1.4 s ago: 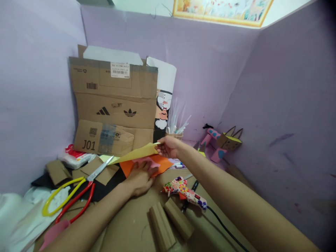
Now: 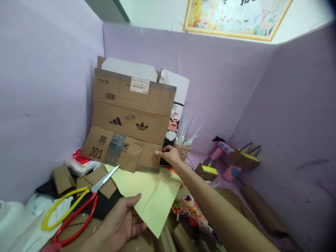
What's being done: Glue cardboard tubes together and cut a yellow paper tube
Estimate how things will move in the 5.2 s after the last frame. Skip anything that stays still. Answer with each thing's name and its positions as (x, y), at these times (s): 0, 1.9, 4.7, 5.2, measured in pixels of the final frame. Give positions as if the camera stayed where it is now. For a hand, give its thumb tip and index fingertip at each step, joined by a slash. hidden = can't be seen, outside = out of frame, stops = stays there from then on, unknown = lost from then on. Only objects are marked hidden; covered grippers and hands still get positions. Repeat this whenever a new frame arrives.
short cardboard tube: (167, 243) (167, 243) outside hidden
right hand: (157, 152)/(163, 152) (219, 218)/(216, 216) outside/(163, 242) (169, 167)/(171, 158)

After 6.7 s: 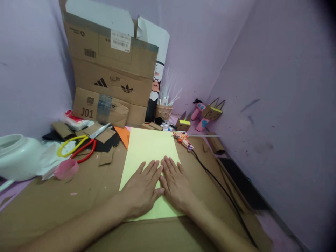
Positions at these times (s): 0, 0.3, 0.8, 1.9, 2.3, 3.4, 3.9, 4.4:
long cardboard tube: (215, 143) (215, 143) (215, 143) (219, 140) (196, 146) (176, 197) (184, 199) (183, 198)
left hand: (164, 189)/(163, 168) (145, 181)/(142, 162) (157, 183)/(157, 164) (156, 187)/(158, 170) (148, 174)/(149, 161) (164, 207)/(173, 191) unknown
right hand: (161, 176)/(161, 162) (167, 182)/(174, 165) (154, 185)/(155, 166) (214, 137)/(218, 137) (209, 158)/(198, 146) (196, 223)/(198, 179) (198, 220)/(199, 180) (198, 217)/(204, 200)

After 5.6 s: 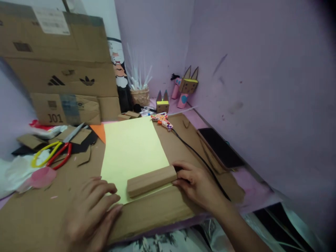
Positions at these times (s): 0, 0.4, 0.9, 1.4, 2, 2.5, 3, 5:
long cardboard tube: (152, 181) (153, 179) (153, 180) (148, 173) (151, 177) (151, 177) (151, 178) (153, 179)
left hand: (119, 204)/(124, 200) (126, 200)/(129, 209) (122, 195)/(124, 202) (117, 186)/(116, 195) (125, 195)/(128, 200) (128, 192)/(126, 202) (126, 197)/(125, 200) (100, 200)/(106, 209)
right hand: (176, 181)/(177, 188) (176, 182)/(178, 189) (173, 185)/(176, 187) (172, 174)/(172, 179) (172, 176)/(171, 180) (171, 179)/(171, 182) (167, 180)/(166, 182) (167, 182)/(163, 179)

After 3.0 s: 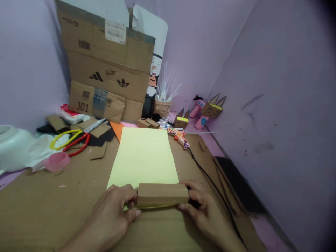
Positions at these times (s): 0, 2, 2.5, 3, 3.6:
left hand: (134, 208)/(133, 212) (111, 204)/(113, 216) (98, 201)/(107, 195) (138, 212)/(126, 187) (140, 208)/(140, 181)

